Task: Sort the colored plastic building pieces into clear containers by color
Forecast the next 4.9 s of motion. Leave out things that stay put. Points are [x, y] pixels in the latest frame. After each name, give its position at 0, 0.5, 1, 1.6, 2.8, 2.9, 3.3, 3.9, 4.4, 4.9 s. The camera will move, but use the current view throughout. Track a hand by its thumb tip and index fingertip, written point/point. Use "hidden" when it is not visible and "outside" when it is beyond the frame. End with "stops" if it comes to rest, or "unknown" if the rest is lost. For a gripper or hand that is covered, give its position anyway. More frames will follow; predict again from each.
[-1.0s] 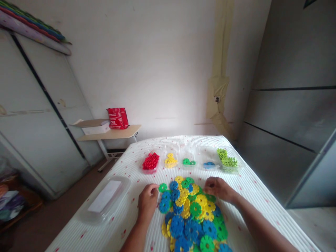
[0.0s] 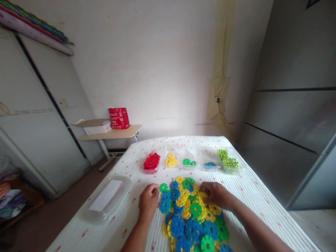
green flower-shaped disc: hidden hidden hidden [197, 189] [185, 161] stops
left hand: [156, 189]/[160, 187] [156, 189]/[160, 187] [157, 189]/[160, 188] [156, 189]/[160, 187] [156, 190]/[160, 187] [156, 190]/[160, 187] [162, 188]/[162, 183] [160, 192]/[162, 187] [161, 193]/[164, 185] [162, 195]/[165, 187]
right hand: [208, 200]/[201, 194] [206, 199]/[198, 193] [202, 196]/[199, 194] [204, 196]/[201, 193] [182, 163]/[181, 158] [189, 168]/[188, 166] [216, 182]/[215, 184] stops

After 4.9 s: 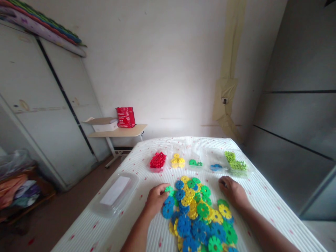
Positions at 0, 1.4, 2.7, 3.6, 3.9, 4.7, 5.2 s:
green flower-shaped disc: [169, 191] [173, 189] [194, 162] stops
yellow flower-shaped disc: [225, 211] [225, 211] [225, 211] [225, 194] [229, 196] [226, 194] [226, 194]
blue flower-shaped disc: hidden hidden hidden [226, 211] [226, 211] [226, 219] [224, 226]
left hand: [168, 193]/[171, 186] [171, 191]/[169, 191] [160, 191]/[163, 191] stops
right hand: [222, 184]/[220, 186] [222, 183]/[220, 185] [222, 183]/[220, 186] [230, 200]/[218, 191] [233, 206]/[220, 198] [234, 227]/[223, 216] [227, 233]/[213, 227]

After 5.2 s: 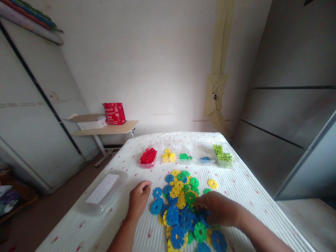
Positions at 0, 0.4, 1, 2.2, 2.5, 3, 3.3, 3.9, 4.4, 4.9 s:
yellow flower-shaped disc: [213, 183] [213, 183] [213, 183] [213, 183] [213, 183] [213, 183] [213, 183] [213, 183] [211, 184] [206, 189]
blue flower-shaped disc: [209, 213] [207, 218] [165, 157] stops
green flower-shaped disc: [194, 182] [194, 182] hidden [194, 181] [198, 179] [208, 192] [209, 192] [183, 156] stops
right hand: [211, 219]/[199, 214] [215, 221]/[209, 215] [174, 153]/[173, 149] [198, 187]/[194, 179] [202, 181]/[201, 179] [217, 196]/[204, 190] [215, 195]/[208, 190] [191, 153]/[189, 151] [214, 182]/[211, 178] [211, 195]/[205, 190]

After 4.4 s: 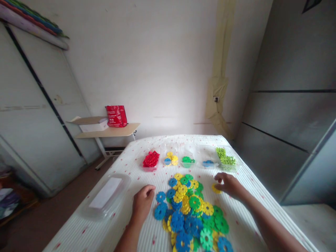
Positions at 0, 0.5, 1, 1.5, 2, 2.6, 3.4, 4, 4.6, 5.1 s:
yellow flower-shaped disc: [216, 188] [212, 194] [210, 203] [209, 205] [173, 158] hidden hidden hidden hidden hidden
right hand: [218, 186]/[215, 182] [216, 199]/[209, 195] [216, 213]/[205, 203] [216, 217]/[203, 203] [178, 159]/[175, 158] [166, 161]/[166, 159] [168, 159]/[168, 155] [168, 154]/[167, 153] [169, 154]/[167, 152] unknown

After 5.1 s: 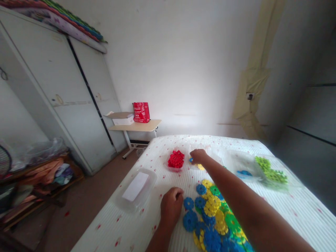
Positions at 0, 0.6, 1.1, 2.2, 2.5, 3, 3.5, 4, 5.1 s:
blue flower-shaped disc: [192, 159] [191, 158] [232, 153] [248, 172] stops
green flower-shaped disc: hidden hidden hidden [215, 190] [215, 190] [215, 190] [213, 188] [212, 187] [218, 160]

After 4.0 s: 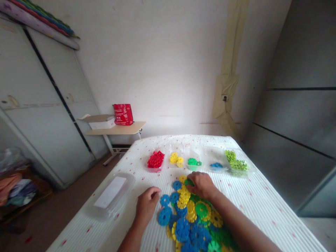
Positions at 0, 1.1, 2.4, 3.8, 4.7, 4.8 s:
green flower-shaped disc: [188, 182] [194, 157] stops
blue flower-shaped disc: hidden [191, 187] [192, 186] [224, 170] [212, 161] [212, 161]
right hand: [190, 186]/[190, 183] [213, 189]/[210, 191] [190, 189]/[185, 180] [226, 175]/[218, 166] [231, 192]/[226, 194] [230, 193]/[225, 194]

